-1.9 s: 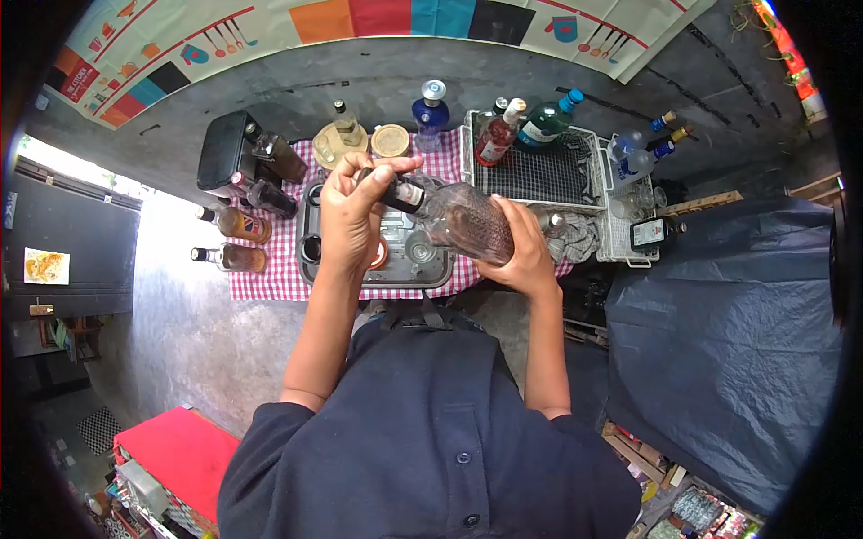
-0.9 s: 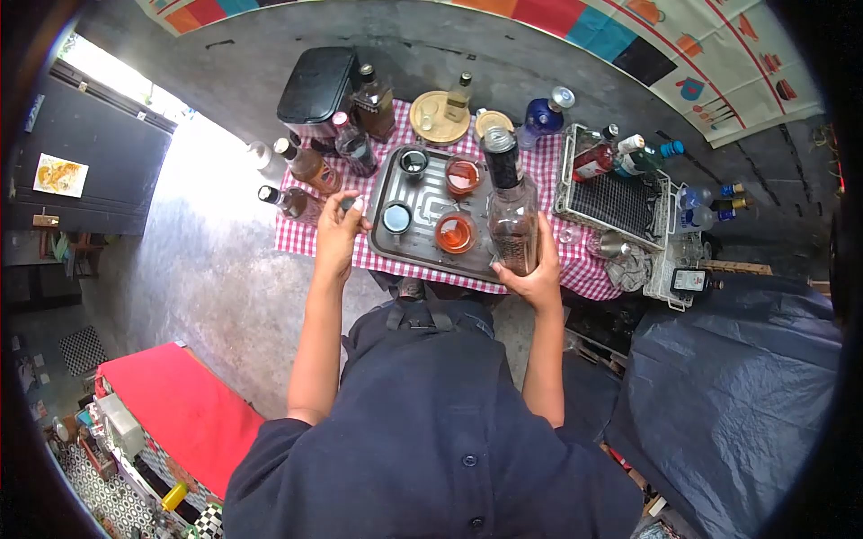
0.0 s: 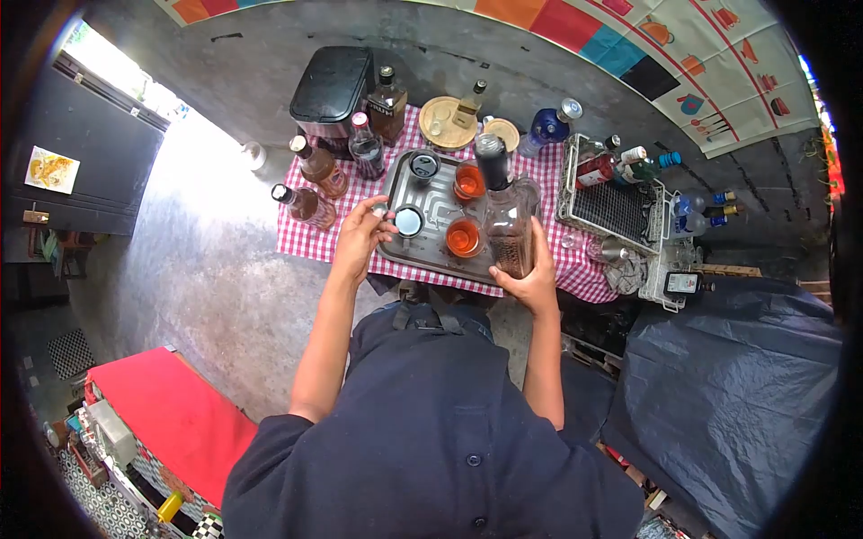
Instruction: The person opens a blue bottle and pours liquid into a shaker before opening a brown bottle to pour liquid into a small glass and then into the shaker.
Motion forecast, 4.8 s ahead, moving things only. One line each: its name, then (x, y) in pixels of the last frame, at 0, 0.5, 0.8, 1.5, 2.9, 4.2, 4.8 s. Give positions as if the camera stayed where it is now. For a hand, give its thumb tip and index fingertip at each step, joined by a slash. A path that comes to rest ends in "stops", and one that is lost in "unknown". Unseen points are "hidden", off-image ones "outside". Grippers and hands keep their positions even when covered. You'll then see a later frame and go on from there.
clear glass bottle with black neck label: (508, 220) (479, 236) (484, 238) (516, 242) (512, 278) (374, 212) (361, 196)
black bottle cap: (379, 212) (439, 160) (449, 165) (513, 166) (582, 241) (362, 182) (351, 172)
left hand: (379, 213)/(385, 198) (446, 173)/(452, 144) (450, 173)/(461, 147) (496, 163)/(508, 151) (582, 259)/(567, 209) (356, 198)/(369, 174) (346, 184)/(350, 162)
right hand: (491, 270)/(526, 217) (477, 283)/(509, 223) (479, 285)/(513, 225) (517, 291)/(549, 228) (528, 338)/(528, 264) (350, 217)/(373, 179) (343, 210)/(366, 176)

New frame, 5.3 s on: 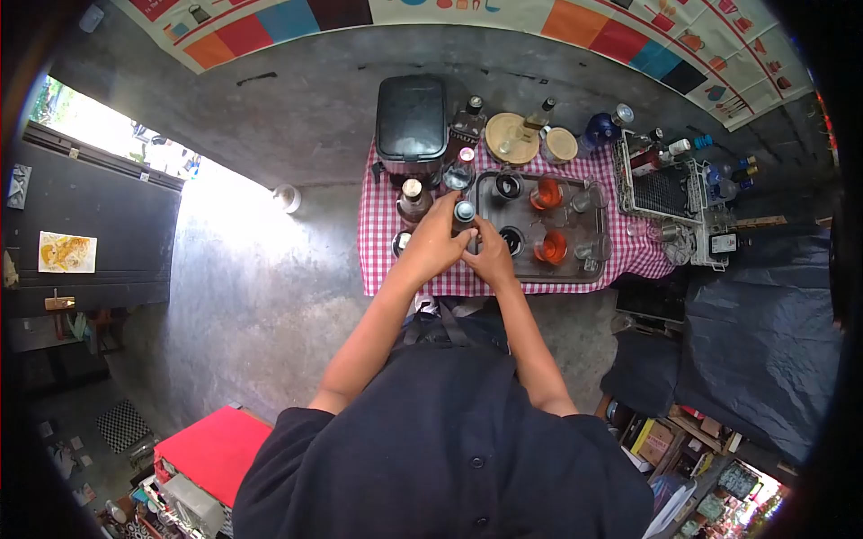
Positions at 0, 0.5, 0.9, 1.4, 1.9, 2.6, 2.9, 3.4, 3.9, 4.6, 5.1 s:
amber whisky bottle with Union Jack label: (415, 202) (415, 202) (419, 202) (402, 201) (400, 201) (361, 196) (302, 188) (355, 168) (537, 225) (624, 280) (635, 294)
gold whisky bottle cap: (411, 189) (411, 189) (413, 186) (381, 171) (373, 169) (311, 176) (200, 183) (156, 135) (565, 143) (680, 234) (690, 261)
left hand: (468, 229)/(459, 194) (420, 247)/(397, 208) (427, 196)/(422, 185) (404, 170)/(403, 178) (392, 171)/(395, 175) (334, 169)/(337, 173) (230, 163)/(233, 171) (186, 101)/(201, 120) (579, 132)/(576, 160) (676, 219)/(676, 221) (682, 259)/(682, 249)
right hand: (455, 250)/(472, 217) (464, 269)/(481, 228) (467, 270)/(488, 231) (468, 275)/(484, 244) (452, 284)/(454, 268) (429, 276)/(434, 229) (449, 259)/(451, 214) (498, 246)/(508, 149) (591, 293)/(574, 227) (666, 298)/(626, 275) (666, 312)/(631, 285)

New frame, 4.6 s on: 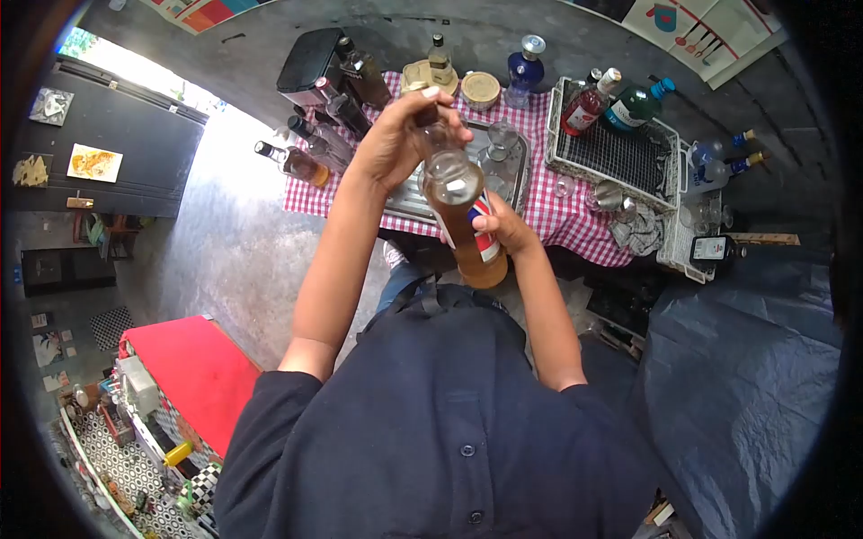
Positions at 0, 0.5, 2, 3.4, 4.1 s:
amber whisky bottle with Union Jack label: (461, 209) (489, 243) (479, 239) (450, 194) (511, 185)
gold whisky bottle cap: (425, 105) (443, 140) hidden (377, 122) (453, 88)
left hand: (426, 91)/(451, 101) (430, 139)/(462, 137) (399, 75)/(417, 150) (398, 105)/(377, 120) (438, 104)/(456, 75)
right hand: (475, 224)/(446, 195) (500, 257)/(475, 219) (502, 272)/(455, 219) (461, 246)/(466, 186) (502, 225)/(513, 169)

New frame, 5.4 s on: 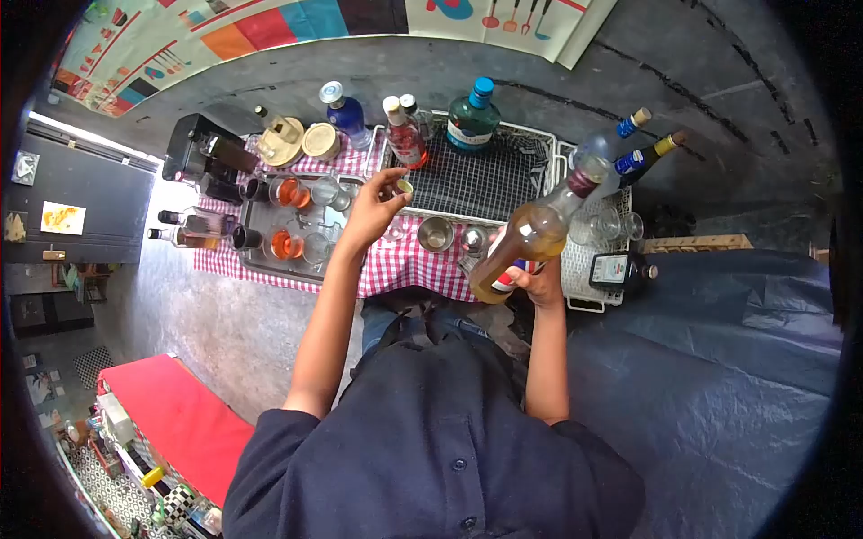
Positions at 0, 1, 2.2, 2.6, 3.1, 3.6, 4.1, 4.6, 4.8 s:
amber whisky bottle with Union Jack label: (530, 239) (526, 222) (495, 228) (472, 240) (391, 222) (295, 220) (245, 230) (253, 241) (265, 240)
gold whisky bottle cap: (403, 186) (425, 195) stops
small clear shot glass: (395, 232) (395, 232) (395, 232) (391, 231) (319, 239) (248, 251) (204, 258) (198, 242) (205, 235)
left hand: (408, 199)/(405, 173) (425, 195)/(420, 183) (393, 251)/(374, 225) (401, 240)/(387, 219) (337, 252)/(319, 221) (259, 265)/(250, 233) (209, 270)/(206, 243) (204, 256)/(198, 228) (209, 251)/(205, 219)
right hand: (508, 273)/(516, 223) (507, 246)/(523, 208) (478, 257)/(489, 213) (456, 271)/(469, 216) (386, 254)/(384, 199) (285, 249)/(295, 197) (237, 259)/(247, 211) (256, 274)/(258, 221) (272, 273)/(267, 219)

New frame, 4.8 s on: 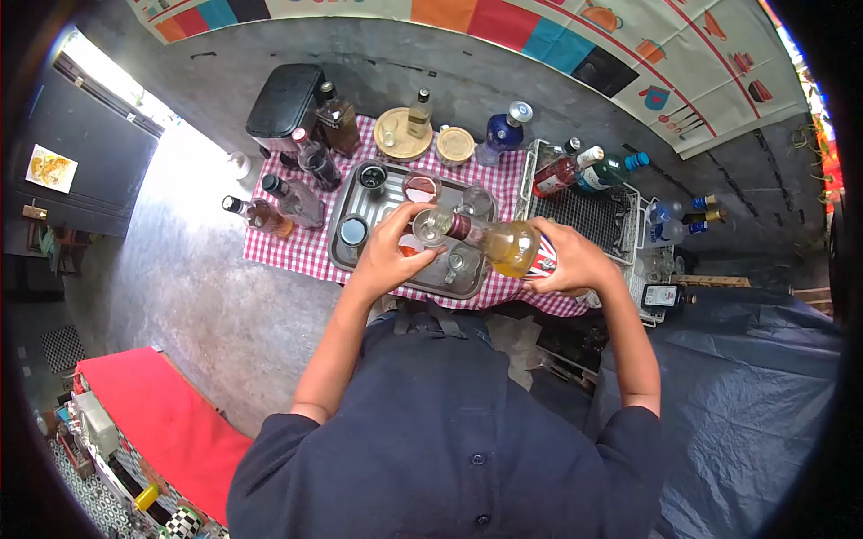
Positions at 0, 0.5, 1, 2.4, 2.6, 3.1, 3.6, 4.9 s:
amber whisky bottle with Union Jack label: (520, 251) (581, 254) (614, 261) (630, 277) (647, 262) (629, 212) (602, 212) (602, 220)
small clear shot glass: (429, 229) (493, 229) (537, 241) (589, 255) (591, 258) (572, 264) (569, 277) (571, 268)
left hand: (437, 251)/(433, 208) (498, 250)/(495, 211) (544, 258)/(541, 220) (592, 277)/(591, 236) (595, 279)/(593, 242) (580, 279)/(573, 253) (577, 289)/(567, 265) (576, 279)/(569, 255)
right hand: (532, 287)/(523, 230) (594, 286)/(584, 233) (627, 294)/(618, 245) (633, 307)/(633, 259) (641, 293)/(646, 249) (614, 223)/(632, 203) (590, 223)/(605, 203) (596, 272)/(607, 248)

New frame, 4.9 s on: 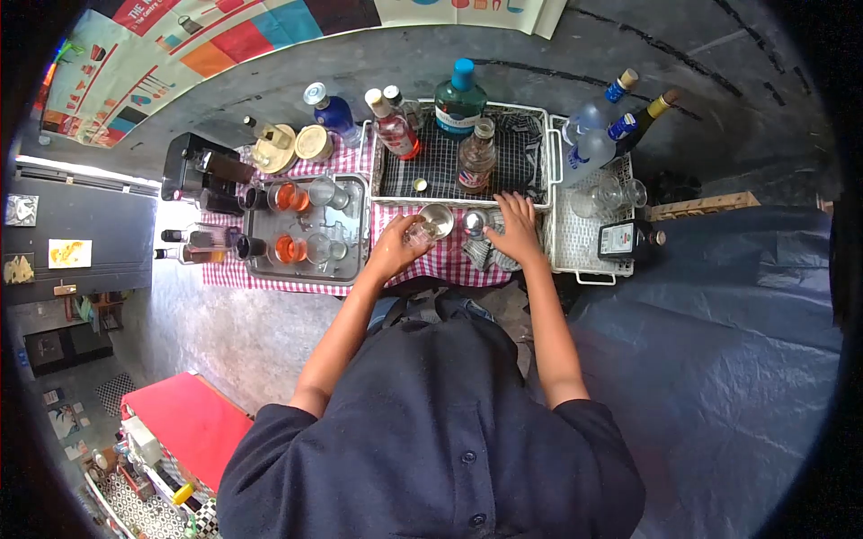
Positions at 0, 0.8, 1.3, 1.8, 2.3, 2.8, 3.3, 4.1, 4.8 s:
amber whisky bottle with Union Jack label: (476, 162) (476, 162) (479, 159) (483, 149) (464, 136) (346, 190) (345, 242) (335, 252) (334, 254)
small clear shot glass: (421, 233) (412, 236) (383, 241) (358, 250) (313, 228) (259, 231) (239, 251) (230, 258) (237, 257)
left hand: (429, 245)/(419, 218) (426, 241)/(416, 215) (397, 254)/(382, 228) (376, 261)/(358, 236) (328, 241)/(314, 212) (272, 249)/(259, 214) (249, 268)/(238, 232) (239, 274)/(229, 238) (246, 276)/(236, 240)
right hand: (487, 228)/(498, 194) (482, 213)/(510, 174) (467, 185)/(487, 136) (465, 166)/(476, 147) (447, 154)/(454, 104) (342, 235)/(336, 171) (347, 282)/(340, 217) (340, 289)/(330, 227) (339, 293)/(332, 230)

